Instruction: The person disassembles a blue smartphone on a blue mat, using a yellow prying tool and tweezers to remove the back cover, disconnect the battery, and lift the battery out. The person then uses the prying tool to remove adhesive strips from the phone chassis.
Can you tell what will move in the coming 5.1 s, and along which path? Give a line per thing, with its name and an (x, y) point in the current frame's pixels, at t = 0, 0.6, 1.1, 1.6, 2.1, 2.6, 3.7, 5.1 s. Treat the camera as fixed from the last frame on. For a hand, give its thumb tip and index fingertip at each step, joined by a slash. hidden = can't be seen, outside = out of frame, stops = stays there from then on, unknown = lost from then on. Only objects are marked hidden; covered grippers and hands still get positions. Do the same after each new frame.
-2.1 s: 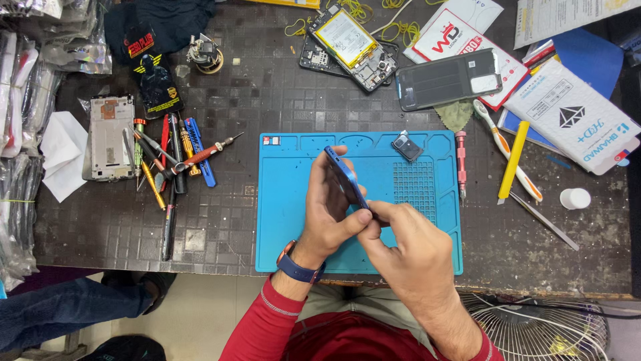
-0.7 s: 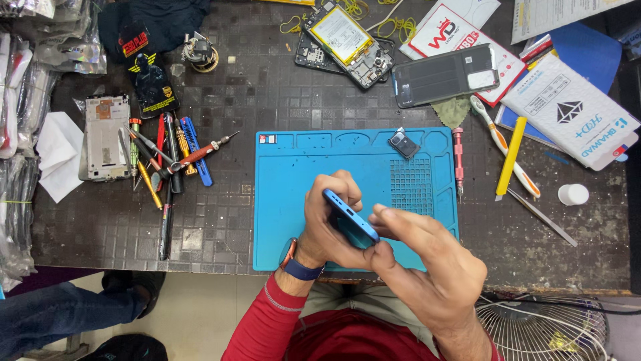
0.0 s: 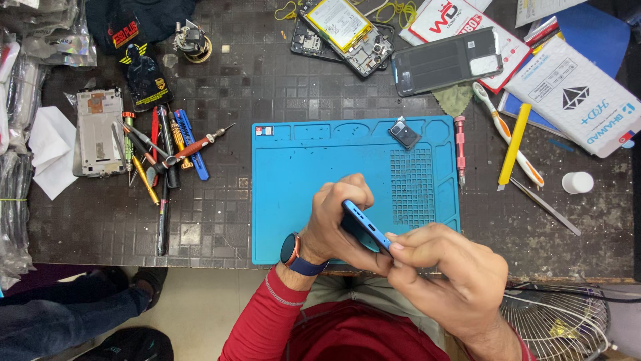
blue smartphone: (365, 229) (387, 244) (402, 251) (407, 250) (409, 250) (414, 248) (384, 184) (367, 208)
left hand: (397, 251)/(361, 203) (407, 264)/(384, 217) (409, 263)/(402, 226) (417, 267)/(409, 235) (419, 260)/(417, 227) (412, 265)/(412, 217) (418, 216)/(389, 164) (414, 225)/(363, 182)
right hand: (389, 253)/(408, 254) (415, 269)/(416, 242) (429, 277)/(420, 251) (425, 265)/(429, 258) (431, 253)/(439, 252) (444, 252)/(443, 242) (444, 220)/(445, 215) (493, 167)/(520, 155)

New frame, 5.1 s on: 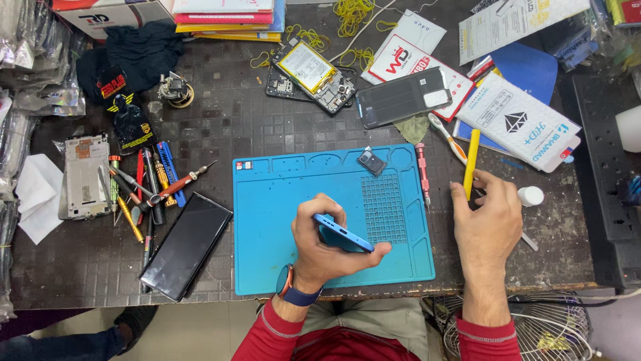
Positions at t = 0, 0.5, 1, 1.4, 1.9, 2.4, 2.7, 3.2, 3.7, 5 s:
blue smartphone: (343, 235) (332, 225) (347, 239) (346, 239) (348, 241) (346, 245) (344, 244) (352, 242) stops
yellow prying tool: (471, 165) (489, 165) (436, 230) (422, 243) (431, 240) (409, 288) (422, 278) (442, 251) (432, 284) (474, 193)
left hand: (387, 247)/(337, 210) (341, 226)/(317, 201) (323, 228)/(333, 224) (301, 214)/(364, 224) (313, 223)/(372, 229) (322, 231)/(371, 237) (320, 232)/(371, 237) (328, 229)/(378, 233) (331, 234)/(378, 235) (326, 224)/(378, 246)
right hand: (455, 188)/(476, 175) (469, 192)/(478, 184) (428, 230)/(414, 214) (414, 250)/(411, 229) (424, 247)/(420, 229) (400, 278)/(414, 261) (403, 268)/(419, 253) (424, 256)/(427, 243) (411, 276)/(422, 264) (466, 199)/(457, 192)

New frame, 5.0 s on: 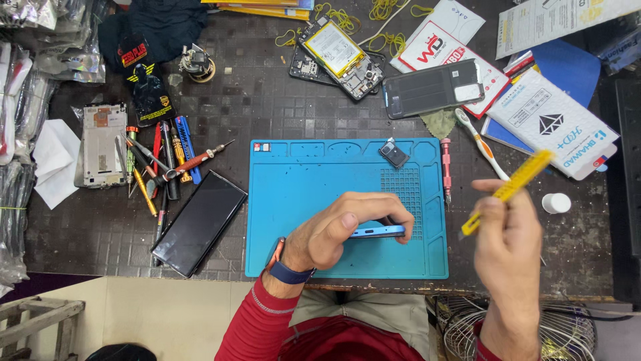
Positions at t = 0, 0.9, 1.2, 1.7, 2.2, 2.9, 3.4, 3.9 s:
blue smartphone: (377, 231) (392, 220) (408, 200) (388, 223) (385, 224) (388, 226) (393, 231) (394, 227)
yellow prying tool: (507, 192) (460, 185) stops
left hand: (351, 211)/(398, 237) (346, 198)/(398, 176) (413, 231)/(397, 164) (392, 236)/(404, 186) (386, 238)/(401, 192) (399, 241)/(413, 212) (404, 244)/(422, 221) (403, 263)/(388, 178)
right hand: (493, 197)/(483, 189) (393, 231)/(407, 210) (403, 224)/(422, 199) (410, 254)/(409, 218) (405, 261)/(410, 222) (413, 254)/(421, 222) (428, 244)/(432, 237) (434, 250)/(436, 225)

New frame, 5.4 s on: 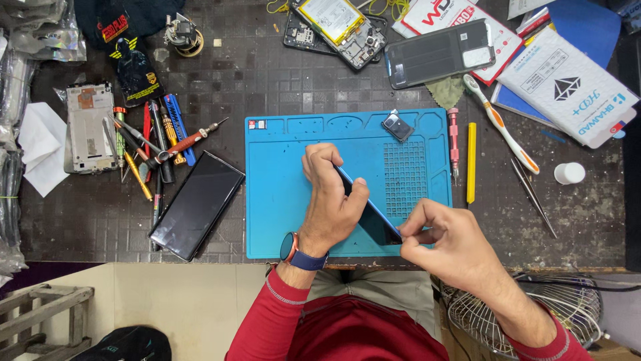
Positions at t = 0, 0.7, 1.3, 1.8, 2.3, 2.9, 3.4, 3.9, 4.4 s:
blue smartphone: (368, 209) (362, 205) (361, 206) (357, 200) (335, 179) (343, 189) stops
left hand: (361, 183)/(339, 163) (359, 186)/(340, 163) (359, 186)/(340, 162) (345, 177)/(336, 155) (343, 157)/(320, 133) (362, 162)/(333, 122) (366, 165)/(336, 124) (361, 163)/(333, 123) (348, 162)/(336, 122)
right hand: (407, 242)/(409, 236) (389, 232)/(385, 213) (376, 219)/(379, 212) (361, 220)/(368, 201) (357, 214)/(355, 192) (369, 215)/(365, 192) (370, 205)/(370, 194) (367, 202)/(368, 175) (364, 185)/(366, 153)

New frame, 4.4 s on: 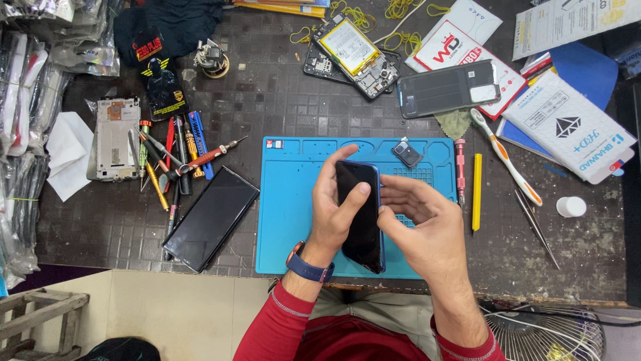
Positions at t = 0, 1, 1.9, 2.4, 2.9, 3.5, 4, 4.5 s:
blue smartphone: (360, 216) (363, 217) (364, 218) (365, 220) (368, 221) (356, 207) (351, 199) (332, 193)
left hand: (367, 186)/(356, 148) (375, 214)/(357, 155) (383, 228)/(364, 161) (384, 231)/(365, 163) (388, 234)/(369, 167) (368, 203)/(345, 143) (343, 181)/(332, 130) (308, 169)/(333, 139)
right hand: (381, 209)/(384, 178) (386, 197)/(386, 188) (386, 198)/(385, 169) (392, 196)/(389, 182) (395, 191)/(394, 190) (404, 205)/(406, 186) (381, 256)/(380, 231) (366, 252)/(369, 227)

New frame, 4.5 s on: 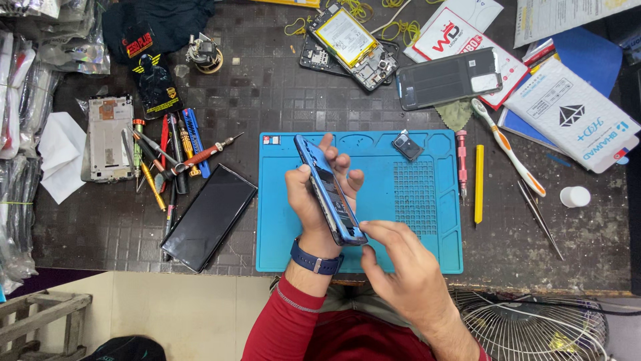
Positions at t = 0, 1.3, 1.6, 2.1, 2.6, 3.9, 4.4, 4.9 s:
blue smartphone: (330, 191) (379, 195) (369, 189) (377, 201) (382, 207) (410, 235) (411, 233) (418, 236)
left hand: (304, 166)/(329, 135) (380, 192)/(359, 132) (380, 217)/(354, 138) (385, 232)/(367, 157) (388, 237)/(373, 166) (413, 257)/(423, 207) (417, 264)/(426, 216) (426, 258)/(434, 212)
right hand: (365, 250)/(367, 225) (376, 230)/(392, 211) (395, 241)/(409, 207) (404, 225)/(414, 214) (412, 240)/(419, 225) (444, 263)/(453, 249) (444, 248)/(447, 220) (446, 229)/(458, 232)

